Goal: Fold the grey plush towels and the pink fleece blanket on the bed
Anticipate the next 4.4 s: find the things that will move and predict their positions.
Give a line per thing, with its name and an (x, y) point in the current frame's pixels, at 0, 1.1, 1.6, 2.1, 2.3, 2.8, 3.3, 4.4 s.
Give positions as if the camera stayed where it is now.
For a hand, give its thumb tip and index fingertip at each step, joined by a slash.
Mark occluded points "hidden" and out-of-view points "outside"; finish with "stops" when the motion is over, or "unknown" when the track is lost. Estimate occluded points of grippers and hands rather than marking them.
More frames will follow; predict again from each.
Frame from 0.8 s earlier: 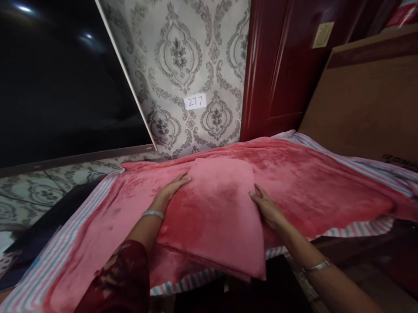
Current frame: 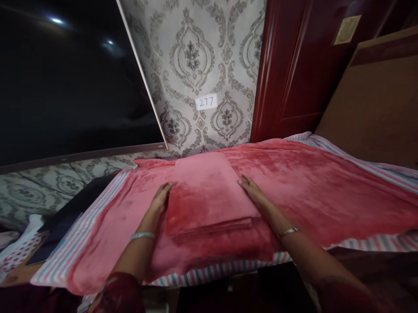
folded pink fleece blanket: (209, 194) (207, 196) (207, 199) (203, 201) (202, 199) (208, 198) (211, 205) (211, 205)
right hand: (235, 178)/(238, 172) (250, 211)/(248, 194) (257, 225)/(249, 208) (262, 228)/(251, 220) (262, 228)/(252, 219) (262, 230)/(253, 221) (215, 179)/(212, 163) unknown

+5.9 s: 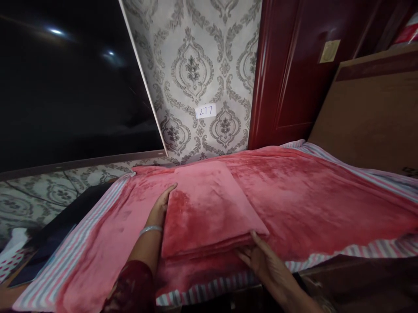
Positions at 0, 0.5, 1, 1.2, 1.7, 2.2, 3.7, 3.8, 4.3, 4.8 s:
folded pink fleece blanket: (210, 207) (206, 197) (219, 213) (218, 213) (218, 211) (210, 202) (213, 207) stops
right hand: (251, 230)/(243, 227) (244, 195)/(247, 190) (253, 185)/(246, 187) (255, 188)/(248, 191) (249, 194)/(246, 188) (246, 182)/(244, 177) (253, 194)/(252, 187) (248, 200)/(245, 188) (230, 214)/(228, 197) (221, 174)/(220, 166)

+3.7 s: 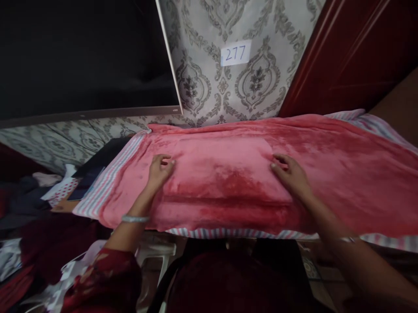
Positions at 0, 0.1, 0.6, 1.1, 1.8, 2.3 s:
left hand: (175, 160)/(172, 159) (182, 168)/(182, 161) (193, 180)/(189, 164) (212, 141)/(208, 134) (206, 145)/(201, 141) (198, 145)/(191, 142)
right hand: (269, 163)/(270, 156) (263, 168)/(262, 156) (239, 179)/(239, 162) (237, 138)/(237, 130) (234, 145)/(236, 141) (234, 145)/(236, 140)

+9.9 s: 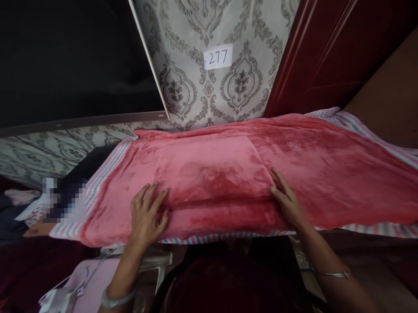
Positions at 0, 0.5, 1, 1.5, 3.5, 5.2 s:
folded pink fleece blanket: (210, 171) (210, 170) (213, 171) (213, 171) (204, 175) (213, 185)
left hand: (165, 209)/(167, 190) (156, 204)/(167, 187) (185, 157)/(182, 147) (193, 150)/(188, 145) (196, 211)/(203, 207) (172, 152)/(174, 150)
right hand: (269, 186)/(269, 169) (257, 179)/(260, 162) (248, 147)/(251, 144) (237, 141)/(239, 139) (252, 166)/(253, 154) (264, 232)/(246, 220)

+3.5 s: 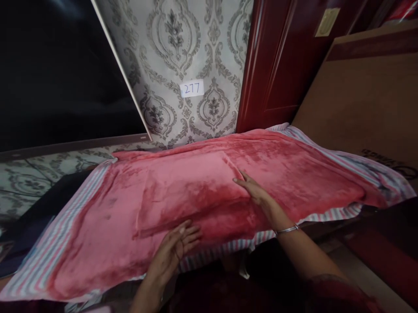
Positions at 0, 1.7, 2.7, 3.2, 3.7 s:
folded pink fleece blanket: (191, 191) (201, 200) (191, 213) (200, 171) (334, 190)
left hand: (186, 228)/(193, 224) (158, 173)/(160, 171) (155, 204)/(142, 196) unknown
right hand: (232, 178)/(232, 167) (247, 235)/(232, 228) (224, 180)/(224, 174) (214, 176)/(212, 158) outside

